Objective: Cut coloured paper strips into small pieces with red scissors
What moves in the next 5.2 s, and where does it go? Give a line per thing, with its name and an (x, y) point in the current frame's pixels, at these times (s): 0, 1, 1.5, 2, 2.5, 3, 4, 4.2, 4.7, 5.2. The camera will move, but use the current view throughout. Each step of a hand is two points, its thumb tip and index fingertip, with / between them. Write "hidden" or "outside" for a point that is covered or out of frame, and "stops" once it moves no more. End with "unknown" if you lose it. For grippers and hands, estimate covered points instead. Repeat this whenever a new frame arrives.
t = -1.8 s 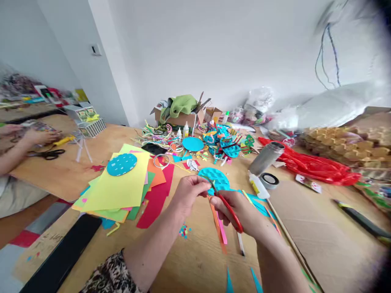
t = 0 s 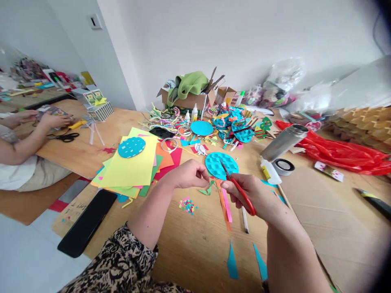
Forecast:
red-handled scissors: (239, 190) (246, 184) (249, 184) (256, 178) (261, 172) (263, 172) (243, 177) (235, 181) (226, 186) (227, 185)
small green paper strip: (208, 187) (209, 189) (216, 185) (215, 172) (221, 164) (233, 166) (219, 168) (210, 167) (213, 168) (213, 169)
left hand: (209, 186)/(210, 185) (202, 190)/(204, 191) (210, 194)/(214, 196) (215, 174)/(212, 173) (213, 169)/(211, 167) (218, 179)/(215, 178) (220, 166)/(216, 169) (214, 158)/(212, 161) (216, 159)/(213, 161) (217, 159)/(213, 160)
right hand: (217, 184)/(230, 196) (225, 178)/(237, 191) (227, 176)/(237, 191) (236, 166)/(242, 183) (239, 162)/(239, 167) (240, 164)/(240, 164) (221, 166)/(225, 169) (219, 169)/(220, 180) (209, 175)/(215, 189) (209, 175)/(216, 188)

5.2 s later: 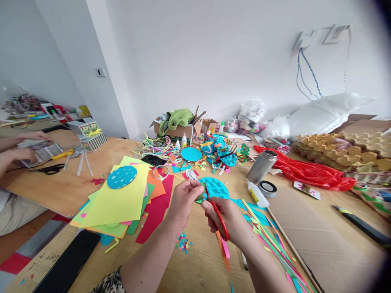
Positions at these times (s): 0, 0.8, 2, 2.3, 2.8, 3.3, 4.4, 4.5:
left hand: (204, 187)/(202, 187) (205, 187)/(202, 191) (207, 191)/(205, 192) stops

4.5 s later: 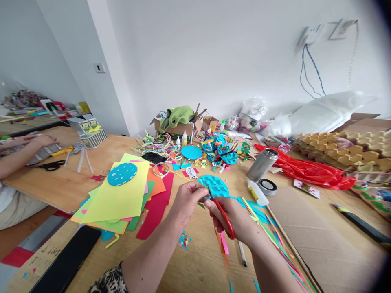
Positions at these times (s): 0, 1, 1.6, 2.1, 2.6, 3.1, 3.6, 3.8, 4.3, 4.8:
left hand: (209, 191)/(206, 193) (209, 191)/(207, 194) (209, 193)/(207, 194) (209, 194)/(206, 196) (207, 194)/(205, 195) (202, 180)/(205, 194) (208, 191)/(204, 193) (205, 196)/(202, 194) (206, 185)/(204, 189) (206, 191)/(205, 193)
right hand: (202, 203)/(212, 217) (202, 204)/(213, 219) (203, 206)/(215, 221) (202, 205)/(216, 222) (202, 207)/(216, 223) (203, 207)/(217, 223) (203, 207)/(217, 223) (204, 206)/(218, 224) (203, 205)/(217, 223) (203, 205)/(215, 221)

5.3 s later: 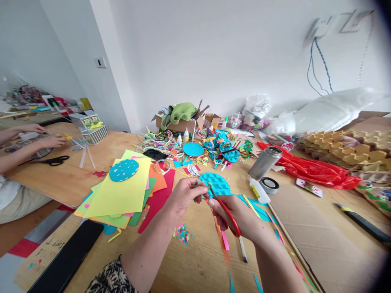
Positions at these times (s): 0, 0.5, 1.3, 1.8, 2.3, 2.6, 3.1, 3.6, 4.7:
left hand: (208, 189)/(207, 191) (210, 190)/(207, 193) (209, 191)/(206, 194) (209, 194)/(206, 194) (202, 177)/(198, 187) (214, 188)/(210, 193) stops

